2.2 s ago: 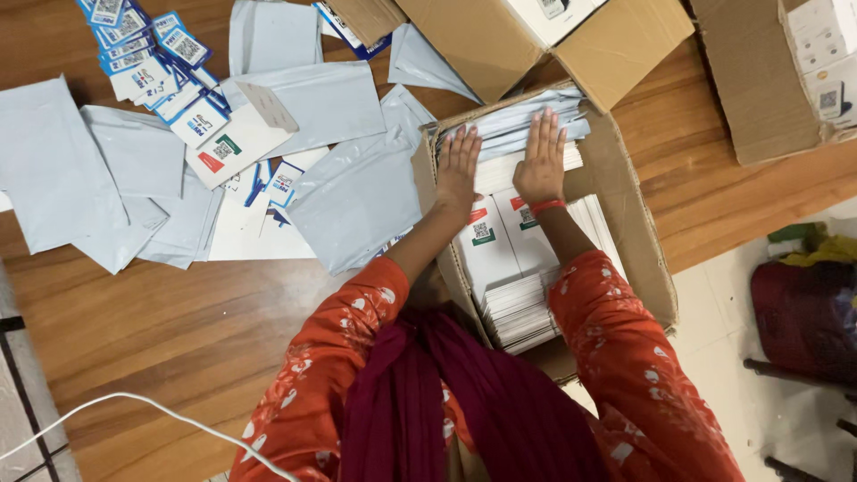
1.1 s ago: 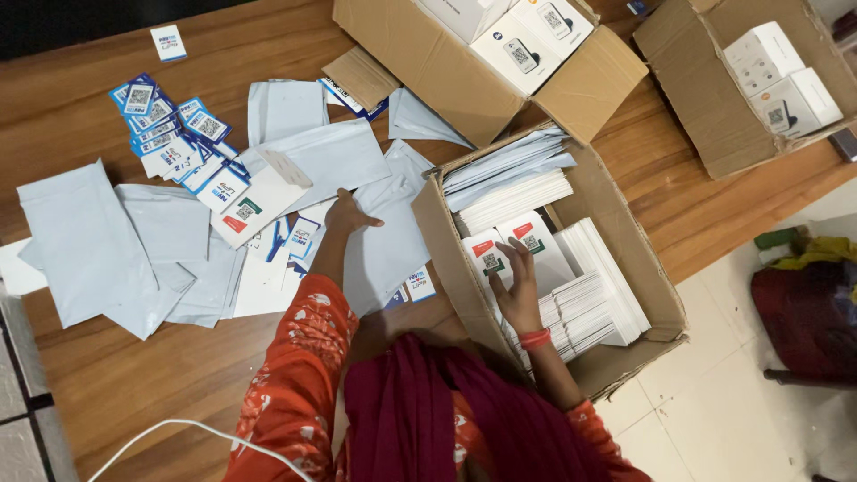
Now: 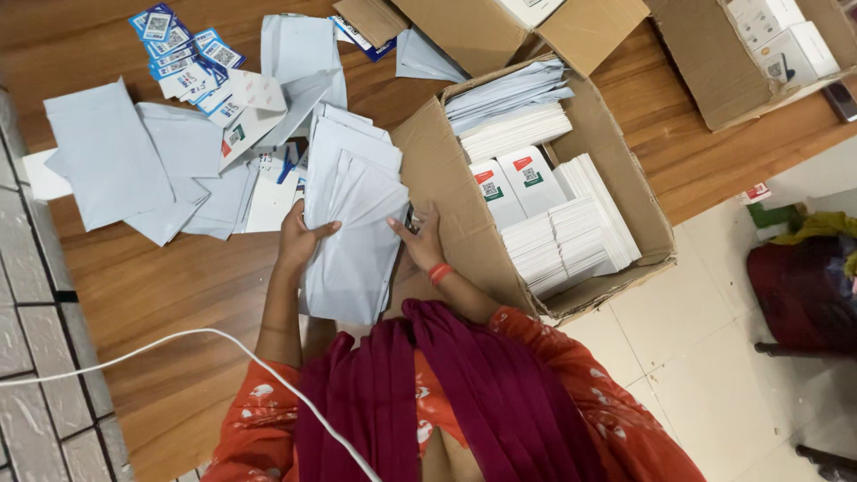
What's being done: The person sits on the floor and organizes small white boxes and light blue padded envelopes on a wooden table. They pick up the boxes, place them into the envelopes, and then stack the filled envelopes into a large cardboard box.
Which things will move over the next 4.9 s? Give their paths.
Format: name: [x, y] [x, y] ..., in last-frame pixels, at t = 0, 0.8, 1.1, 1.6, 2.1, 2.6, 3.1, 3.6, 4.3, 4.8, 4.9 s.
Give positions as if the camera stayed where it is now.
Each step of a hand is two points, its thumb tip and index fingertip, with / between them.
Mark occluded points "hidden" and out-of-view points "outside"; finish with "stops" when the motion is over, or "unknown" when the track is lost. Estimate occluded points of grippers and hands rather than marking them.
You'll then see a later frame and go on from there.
stack of light blue envelopes: [352, 221] [388, 224] [395, 231] [398, 233] [547, 144] [604, 104] [570, 78] [526, 74] stops
left hand: [341, 224]/[325, 200] [376, 236]/[334, 186] [394, 247]/[377, 216] [390, 249]/[386, 234] [454, 187]/[430, 156] [517, 141]/[507, 114] [524, 107]/[516, 85] [524, 137]/[511, 98] [512, 141]/[502, 102] [515, 105]/[506, 70] [515, 103]/[501, 67]
right hand: [393, 223]/[427, 201] [395, 245]/[409, 205] [397, 246]/[399, 223] [402, 253]/[407, 236] [521, 168]/[529, 146] [637, 105]/[633, 89] [594, 85]/[585, 65] [552, 74]/[534, 59] [543, 80]/[528, 71] [517, 98]/[512, 84] [517, 93]/[516, 76]

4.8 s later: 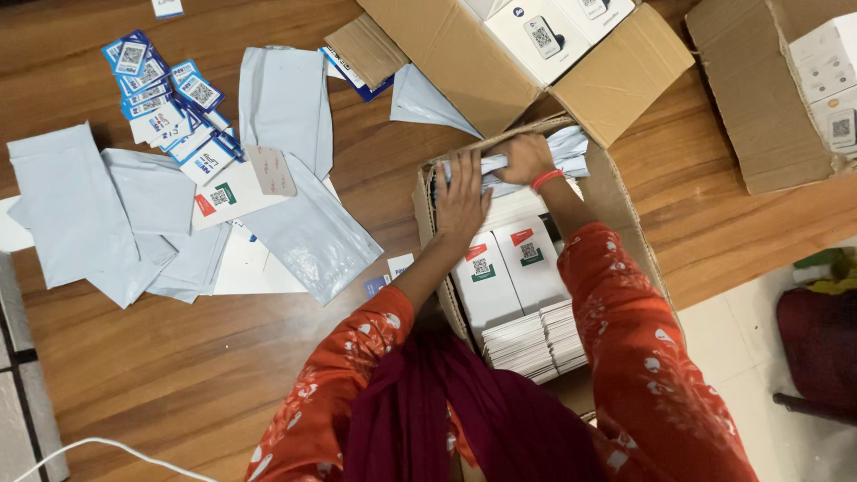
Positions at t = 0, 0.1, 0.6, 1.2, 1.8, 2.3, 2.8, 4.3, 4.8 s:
stack of light blue envelopes: [509, 158] [511, 157] [511, 163] [484, 179] stops
bunch of light blue envelopes: [285, 104] [285, 104] [285, 104] [285, 104] [294, 115] [286, 92] [233, 48] [282, 304] [342, 288]
bunch of light blue envelopes: [426, 100] [426, 100] [426, 100] [426, 100] [418, 118] [406, 96] [356, 61] hidden hidden
single light blue envelope: [315, 234] [315, 234] [315, 234] [315, 234] [315, 234] [315, 234] [315, 234] [320, 245] [324, 320]
left hand: [490, 189]/[479, 154] [491, 186]/[475, 149] [466, 191]/[464, 165] [463, 236]/[453, 191] [321, 159]/[277, 131] [278, 124]/[268, 115] [184, 151]/[158, 125] [239, 331]/[237, 321] [289, 320]/[311, 300]
right hand: [498, 171]/[493, 153] [498, 168]/[498, 148] [505, 177]/[508, 152] [444, 140]/[453, 140] [419, 146]/[398, 92] [407, 119]/[386, 79] [352, 90]/[386, 33] [363, 270]/[374, 264] [378, 343]/[395, 323]

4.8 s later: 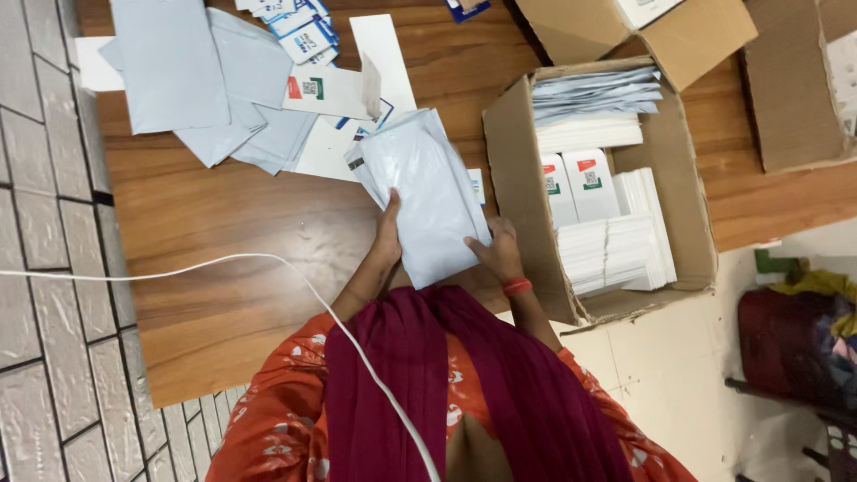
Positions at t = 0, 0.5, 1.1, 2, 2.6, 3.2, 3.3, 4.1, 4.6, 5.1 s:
bunch of light blue envelopes: [418, 194] [622, 136] [661, 63] outside [614, 38] [609, 58] [615, 58] [626, 56] [643, 51] [653, 50]
left hand: [399, 193]/[405, 189] [545, 166]/[539, 132] [584, 114]/[573, 85] [574, 119]/[584, 73] [555, 118]/[578, 77] [552, 117]/[559, 97] [552, 121]/[559, 103] [531, 94]/[538, 60] [532, 96]/[537, 62] [537, 92]/[545, 66]
right hand: [470, 234]/[487, 219] [573, 196]/[586, 169] [680, 73]/[683, 55] [638, 44]/[648, 19] [643, 54]/[628, 32] [647, 68]/[634, 51] [646, 71]/[636, 55] [635, 70]/[626, 39] [599, 72]/[588, 49] [595, 80]/[586, 60]

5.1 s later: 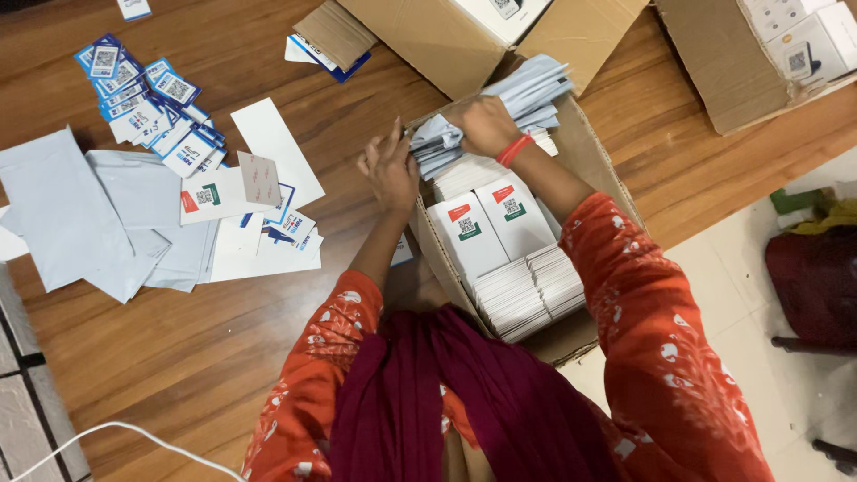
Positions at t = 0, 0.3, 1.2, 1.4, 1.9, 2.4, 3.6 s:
bunch of light blue envelopes: [489, 110] [493, 98] [498, 91] [503, 98] [492, 101] [496, 109] [468, 143]
left hand: [411, 159]/[409, 134] [414, 149]/[401, 126] [413, 132]/[400, 101] [418, 134]/[419, 94] [426, 145]/[423, 126] [440, 155]/[444, 124] [265, 271]/[234, 268]
right hand: [463, 134]/[447, 119] [450, 120]/[439, 104] [451, 107]/[441, 88] [450, 121]/[434, 91] [531, 97]/[512, 77] [526, 112]/[515, 92] [360, 191]/[350, 176]

